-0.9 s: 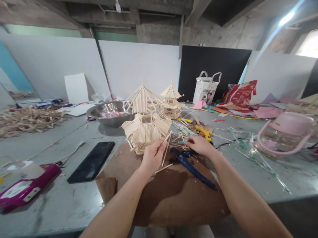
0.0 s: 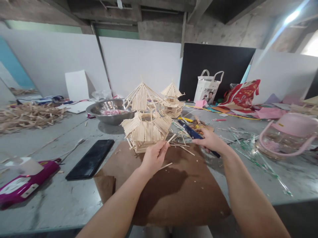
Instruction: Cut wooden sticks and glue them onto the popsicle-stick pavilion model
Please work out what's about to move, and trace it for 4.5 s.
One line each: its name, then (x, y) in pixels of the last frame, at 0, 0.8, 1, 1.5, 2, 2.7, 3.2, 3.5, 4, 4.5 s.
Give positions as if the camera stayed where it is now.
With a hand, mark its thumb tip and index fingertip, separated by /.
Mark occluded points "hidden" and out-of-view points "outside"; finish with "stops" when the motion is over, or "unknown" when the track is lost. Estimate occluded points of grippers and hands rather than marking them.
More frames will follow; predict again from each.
blue pipe cutter: (195, 135) (195, 129) (195, 127) (183, 135) (176, 143) (175, 144) (174, 144) (174, 143) (176, 144) (176, 147)
long wooden stick: (169, 141) (170, 142) (174, 147) (163, 140) (168, 142) (169, 142) (167, 142) (166, 141) (168, 142) (168, 145)
left hand: (168, 146)/(168, 151) (170, 146)/(170, 153) (173, 149)/(172, 156) (164, 143)/(163, 152) (166, 146)/(167, 155) (166, 146)/(165, 156) (167, 145)/(164, 157) (166, 143)/(166, 149) (169, 144)/(167, 152) (168, 148)/(169, 155)

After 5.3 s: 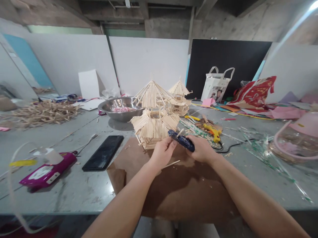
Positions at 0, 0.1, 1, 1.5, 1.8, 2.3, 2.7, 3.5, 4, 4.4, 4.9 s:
long wooden stick: (175, 138) (175, 137) (179, 145) (177, 143) (177, 145) (179, 143) (177, 144) (174, 138) stops
left hand: (177, 140)/(177, 147) (176, 140)/(176, 147) (180, 146)/(181, 154) (178, 145)/(178, 151) (176, 147)/(176, 151) (180, 143)/(179, 152) (177, 146)/(179, 148) (173, 142)/(174, 144) (176, 144)/(179, 147) (177, 142)/(176, 150) (176, 141)/(176, 147)
right hand: (187, 150)/(183, 142) (187, 150)/(183, 142) (190, 152)/(183, 131) (190, 153)/(179, 133) (189, 154)/(178, 134) (190, 151)/(180, 131) (189, 153)/(179, 133) (186, 149)/(181, 129) (187, 149)/(181, 132) (187, 149)/(181, 138) (186, 150)/(181, 139)

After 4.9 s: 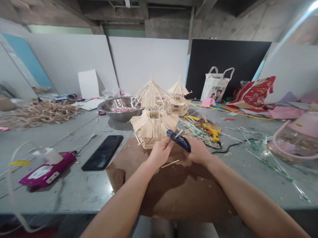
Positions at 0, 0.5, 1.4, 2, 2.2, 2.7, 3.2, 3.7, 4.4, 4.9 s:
blue pipe cutter: (180, 141) (180, 141) (185, 143) (184, 140) (193, 151) (194, 152) (195, 153) (187, 156) stops
long wooden stick: (174, 138) (174, 138) (181, 145) (182, 141) (181, 142) (183, 144) (184, 145) (182, 144) (177, 142) (149, 161)
left hand: (175, 141)/(175, 147) (175, 140)/(176, 146) (181, 147)/(179, 157) (180, 144)/(178, 153) (180, 146)/(181, 150) (181, 147)/(182, 151) (182, 148)/(182, 153) (181, 146)/(179, 153) (179, 143)/(177, 152) (175, 148)/(176, 149)
right hand: (185, 149)/(180, 139) (185, 150)/(180, 139) (188, 151)/(179, 131) (185, 150)/(178, 131) (188, 143)/(181, 137) (188, 136)/(184, 143) (187, 135)/(185, 143) (186, 139)/(185, 142) (189, 135)/(188, 137) (190, 133)/(186, 133)

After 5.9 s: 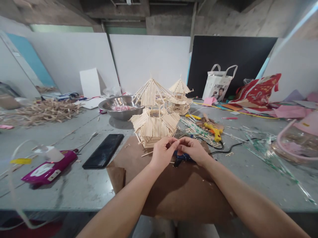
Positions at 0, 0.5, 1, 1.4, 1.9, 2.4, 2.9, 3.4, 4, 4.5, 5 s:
blue pipe cutter: (184, 157) (184, 157) (185, 154) (188, 150) (203, 123) (204, 127) (199, 126) (183, 140) stops
left hand: (178, 143)/(178, 142) (179, 142)/(180, 142) (177, 143)/(177, 140) (177, 143)/(177, 143) (182, 147)/(181, 148) (185, 152)/(185, 155) (178, 144)/(178, 144) (174, 142)/(177, 142) (174, 142)/(176, 144) (174, 141)/(176, 142) (174, 141)/(177, 141)
right hand: (177, 147)/(177, 145) (178, 144)/(176, 145) (194, 165)/(194, 157) (197, 156)/(197, 155) (203, 135)/(205, 135) (201, 140)/(194, 136) (194, 138)/(193, 129) (188, 148)/(183, 134) (188, 147)/(184, 136) (187, 146)/(186, 139) (188, 148)/(183, 136)

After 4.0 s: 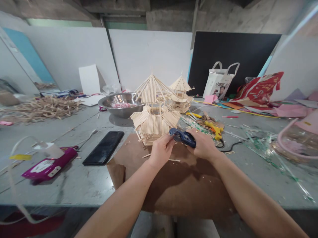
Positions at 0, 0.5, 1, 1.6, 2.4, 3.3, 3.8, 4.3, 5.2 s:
blue pipe cutter: (184, 138) (183, 137) (183, 138) (183, 138) (186, 146) (184, 148) (184, 148) (185, 150) (188, 154)
short cut wooden stick piece: (173, 137) (173, 136) (174, 136) (173, 135) (137, 114) (137, 108) (135, 113) (130, 109) (148, 114)
left hand: (174, 140)/(176, 142) (175, 139)/(177, 140) (174, 139)/(177, 138) (175, 139)/(177, 140) (140, 114)/(138, 115) (135, 107)/(134, 107) (133, 110)/(135, 113) (127, 109)/(125, 110) (153, 112)/(149, 109)
right hand: (188, 145)/(184, 134) (187, 144)/(187, 137) (188, 146)/(183, 133) (188, 145)/(186, 139) (195, 151)/(185, 143) (195, 153)/(185, 147) (195, 153)/(185, 147) unknown

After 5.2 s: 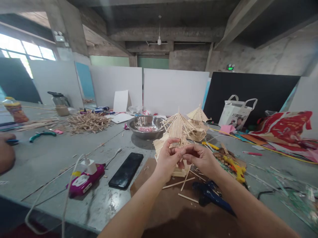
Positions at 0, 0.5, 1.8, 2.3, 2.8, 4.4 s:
short cut wooden stick piece: (179, 149) (175, 146) (167, 133) (168, 134) (168, 134) (162, 140)
yellow hot glue gun: (237, 168) (237, 168) (237, 168) (237, 168) (237, 168) (253, 154)
left hand: (185, 150)/(179, 143) (175, 147)/(175, 152) (169, 134)/(170, 139) (169, 133)/(171, 141) (170, 134)/(171, 140) (163, 141)/(164, 147)
right hand: (182, 156)/(179, 153) (179, 144)/(178, 144) (217, 157)/(216, 160) (229, 156)/(227, 158) (252, 168)/(252, 172) (244, 157)/(249, 161)

